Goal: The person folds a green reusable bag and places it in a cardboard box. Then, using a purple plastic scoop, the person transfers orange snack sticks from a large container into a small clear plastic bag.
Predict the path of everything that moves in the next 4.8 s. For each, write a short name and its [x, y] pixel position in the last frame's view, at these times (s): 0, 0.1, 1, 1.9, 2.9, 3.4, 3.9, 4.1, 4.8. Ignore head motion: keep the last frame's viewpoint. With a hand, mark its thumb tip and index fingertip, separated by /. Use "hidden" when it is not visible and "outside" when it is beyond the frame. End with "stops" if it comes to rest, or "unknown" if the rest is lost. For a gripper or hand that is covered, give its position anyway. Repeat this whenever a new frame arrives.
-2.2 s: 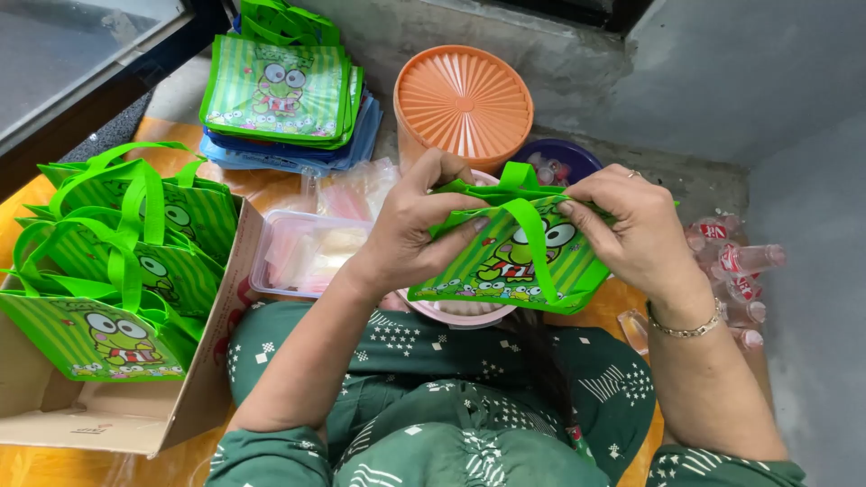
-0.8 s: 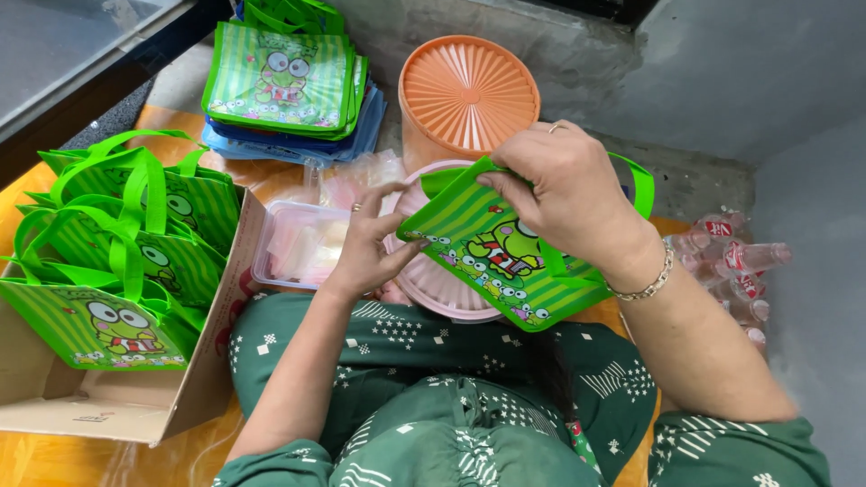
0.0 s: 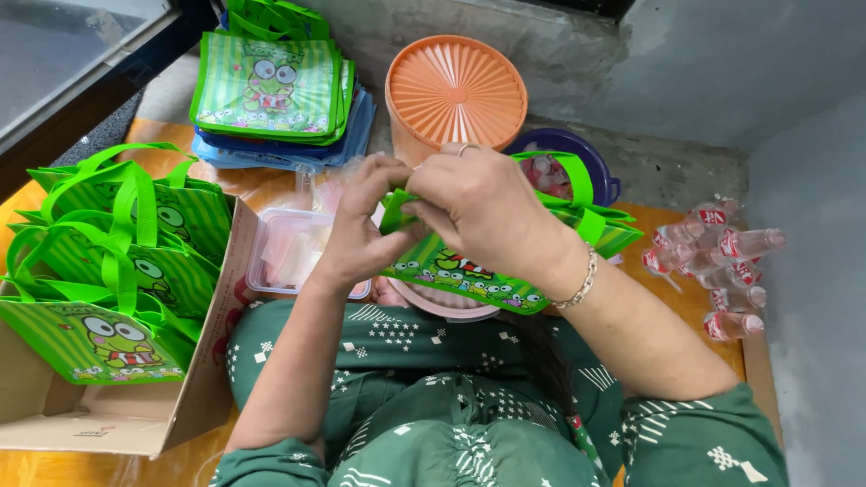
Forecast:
green Keroppi tote bag: [507, 254] [515, 254] [493, 239] [506, 232] [479, 253] [473, 257] [454, 254] [462, 256] [468, 259]
left hand: [433, 222]/[418, 184] [431, 206]/[429, 208] [420, 211]/[413, 210] [630, 289]/[578, 214] [547, 205]/[526, 198] [542, 226]/[525, 221] [546, 234]/[544, 229] [561, 241]/[566, 231] [546, 234]/[543, 235]
right hand: [410, 203]/[413, 200] [410, 201]/[414, 193] [559, 245]/[561, 212] [564, 213]/[568, 203] [522, 303]/[530, 272] [521, 272]/[529, 259] [512, 256]/[531, 244] [525, 279]/[545, 232] [538, 238]/[538, 234]

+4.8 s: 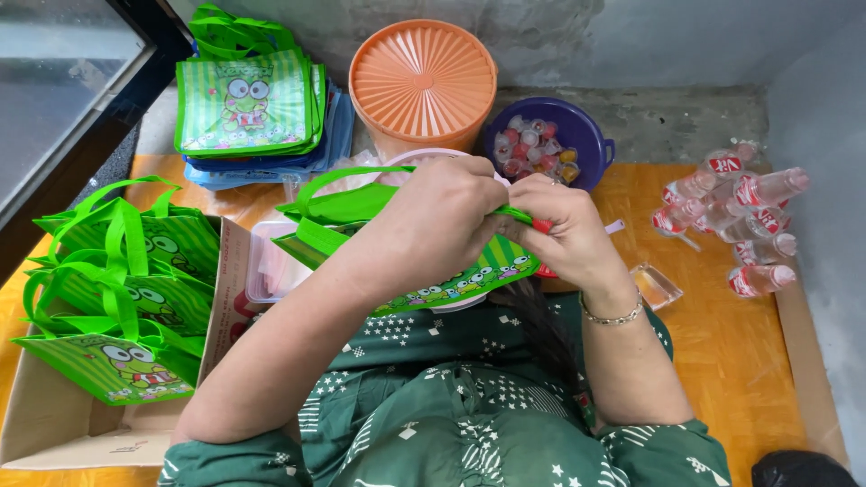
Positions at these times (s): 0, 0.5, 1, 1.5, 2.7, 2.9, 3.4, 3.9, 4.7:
green Keroppi tote bag: [419, 254] [417, 249] [432, 248] [450, 233] [425, 237] [429, 247] [434, 244] [424, 247] [435, 253]
left hand: [493, 219]/[489, 221] [497, 214]/[487, 217] [523, 241]/[514, 140] [378, 232]/[374, 197] [365, 204]/[379, 206] [359, 219]/[364, 224] [355, 188]/[359, 184] [341, 191]/[341, 175] [380, 235]/[347, 251]
right hand: [493, 224]/[491, 220] [505, 246]/[508, 243] [496, 233]/[485, 203] [514, 207]/[517, 196] [500, 200]/[501, 184] [536, 188]/[523, 169] [544, 153]/[532, 143] [563, 216]/[546, 201] [545, 191]/[521, 170]

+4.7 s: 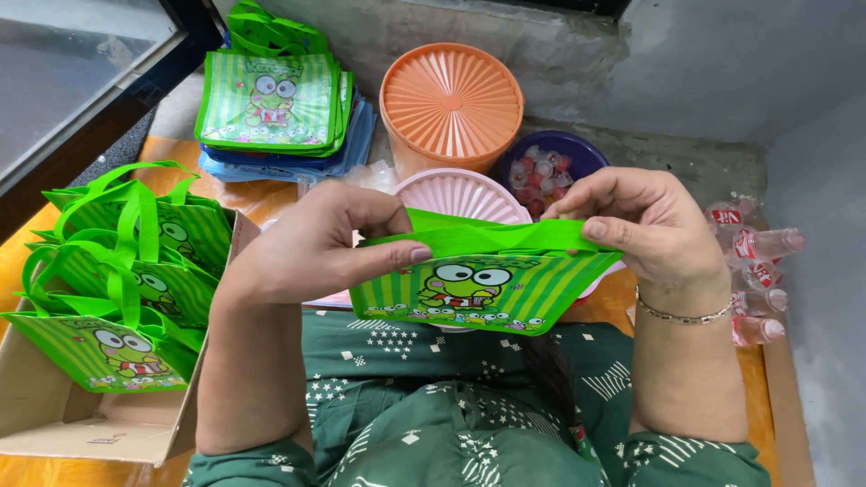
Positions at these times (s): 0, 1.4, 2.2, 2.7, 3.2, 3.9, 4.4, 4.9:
green Keroppi tote bag: [474, 277] [468, 290] [473, 290] [478, 287] [475, 282] [469, 257] [475, 257] [474, 241]
left hand: [426, 254]/[389, 266] [476, 264]/[463, 271] [495, 251]/[483, 270] [494, 210]/[473, 236] [491, 172]/[477, 199] [385, 208]/[378, 197] [422, 216]/[420, 213] [417, 224]/[413, 182]
right hand: [586, 229]/[562, 206] [522, 299]/[551, 307] [541, 277]/[571, 294] [579, 237]/[554, 272] [587, 220]/[574, 223] [629, 142]/[615, 134] [644, 225]/[603, 96] [544, 237]/[545, 213]

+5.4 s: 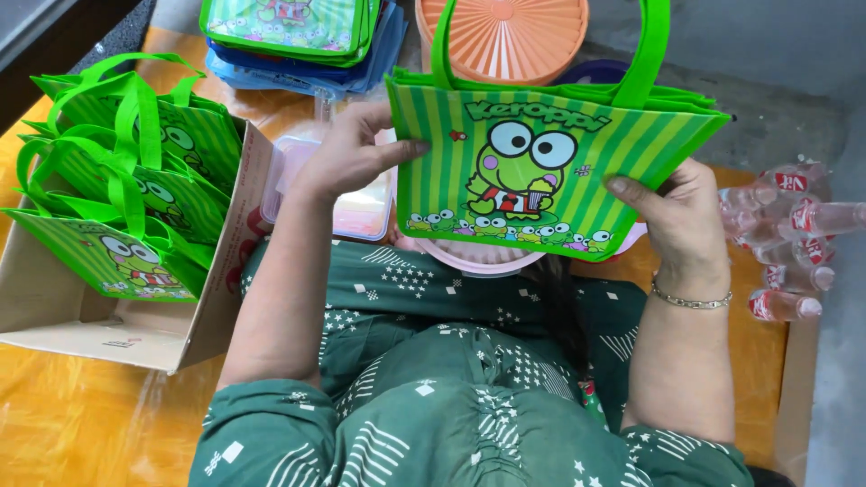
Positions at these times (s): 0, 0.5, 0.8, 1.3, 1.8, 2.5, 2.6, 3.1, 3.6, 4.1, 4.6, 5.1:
green Keroppi tote bag: [530, 165] [491, 147] [281, 174] [6, 302] [81, 306] [93, 305] [79, 306] [68, 308] [85, 303] [58, 293] [60, 293] [41, 287]
green Keroppi tote bag: [122, 257] [122, 257] [122, 257] [122, 257] [122, 257] [122, 257] [122, 257] [97, 250] [104, 267] [96, 252] [89, 247] [97, 244]
left hand: [427, 146]/[439, 124] [359, 128]/[369, 97] [124, 181]/[115, 150] outside [23, 310]/[32, 299] [48, 285]/[45, 293] [42, 286]/[40, 296] [5, 278]/[7, 292] outside/[3, 274] outside [23, 281]/[40, 292] outside/[36, 257]
right hand: [613, 183]/[616, 154] [606, 176]/[609, 153] [406, 195]/[407, 169] [115, 295]/[152, 293] [170, 312]/[195, 313] [186, 324]/[185, 320] [185, 322]/[185, 319] [147, 271]/[130, 228] [161, 247]/[152, 250] [152, 250]/[164, 246] [145, 241]/[136, 239] [178, 176]/[185, 116]

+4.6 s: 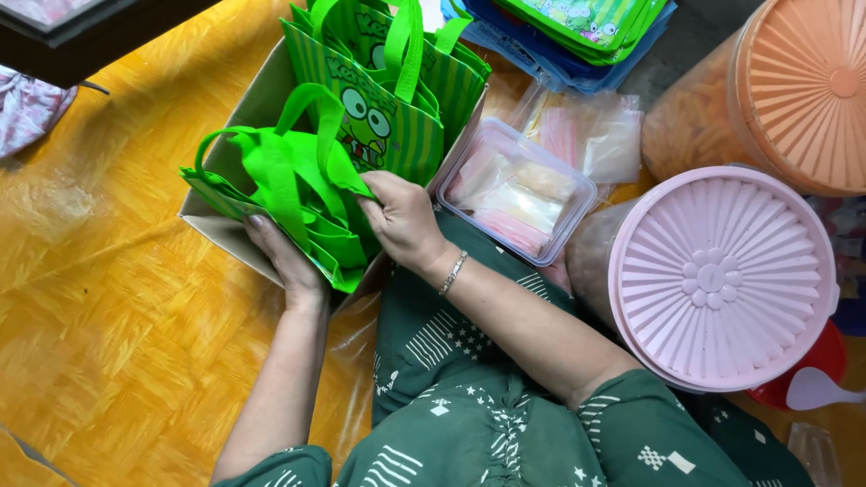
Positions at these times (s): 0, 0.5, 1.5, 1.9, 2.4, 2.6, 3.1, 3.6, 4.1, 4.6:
green Keroppi tote bag: [271, 216] [266, 213] [280, 206] [284, 204] [288, 196] [299, 184] [299, 179] [282, 194] [272, 191] [278, 206]
green Keroppi tote bag: [311, 183] [325, 187] [322, 173] [332, 177] [344, 178] stops
left hand: [257, 202]/[248, 201] [248, 189]/[264, 173] [253, 182]/[279, 166] [258, 191]/[270, 190] [274, 188]/[273, 193] [283, 177]/[285, 181] [266, 178]/[278, 179] [227, 196]/[248, 172] [247, 190]/[242, 188] [593, 294]/[590, 275]
right hand: [359, 196]/[351, 190] [400, 130]/[445, 75] [352, 190]/[372, 138] [375, 163]/[389, 176] [406, 216]/[402, 159] [441, 202]/[435, 182] [438, 202]/[436, 178] [467, 255]/[457, 216] [632, 343]/[625, 317] [853, 375]/outside

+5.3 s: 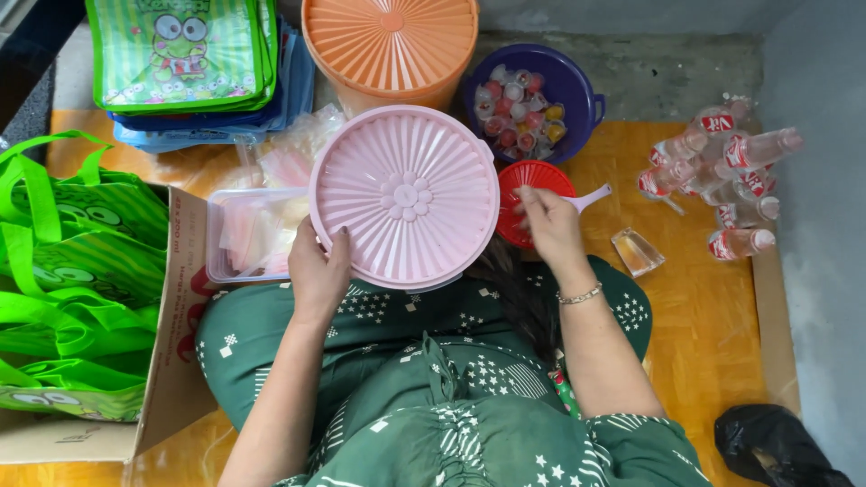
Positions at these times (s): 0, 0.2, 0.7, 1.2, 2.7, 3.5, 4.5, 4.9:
large container with pink lid: [406, 198] [405, 196] [403, 198] [391, 188] [313, 142] [437, 125] [571, 26] [554, 59]
light purple plastic scoop: [582, 202] [582, 202] [582, 202] [569, 206] [555, 169] [594, 251] [570, 244] [618, 222]
small container with red lid: [532, 200] [532, 200] [532, 202] [533, 202] hidden hidden [405, 203] [405, 203]
purple basket of jelly cups: [530, 106] [530, 106] [530, 106] [530, 106] [529, 103] [600, 216] [555, 208] [553, 212]
left hand: [341, 230]/[319, 212] [343, 230]/[318, 215] [336, 238]/[322, 241] [324, 245]/[312, 232] [226, 248]/[214, 216] [326, 214]/[327, 181] [527, 46]/[504, 72] [519, 82]/[500, 103]
right hand: [527, 188]/[518, 197] [579, 212]/[584, 223] [582, 209]/[575, 204] [564, 207]/[568, 195] [548, 162]/[542, 153] [592, 260]/[591, 268] [566, 256]/[566, 257] [607, 227]/[629, 226]

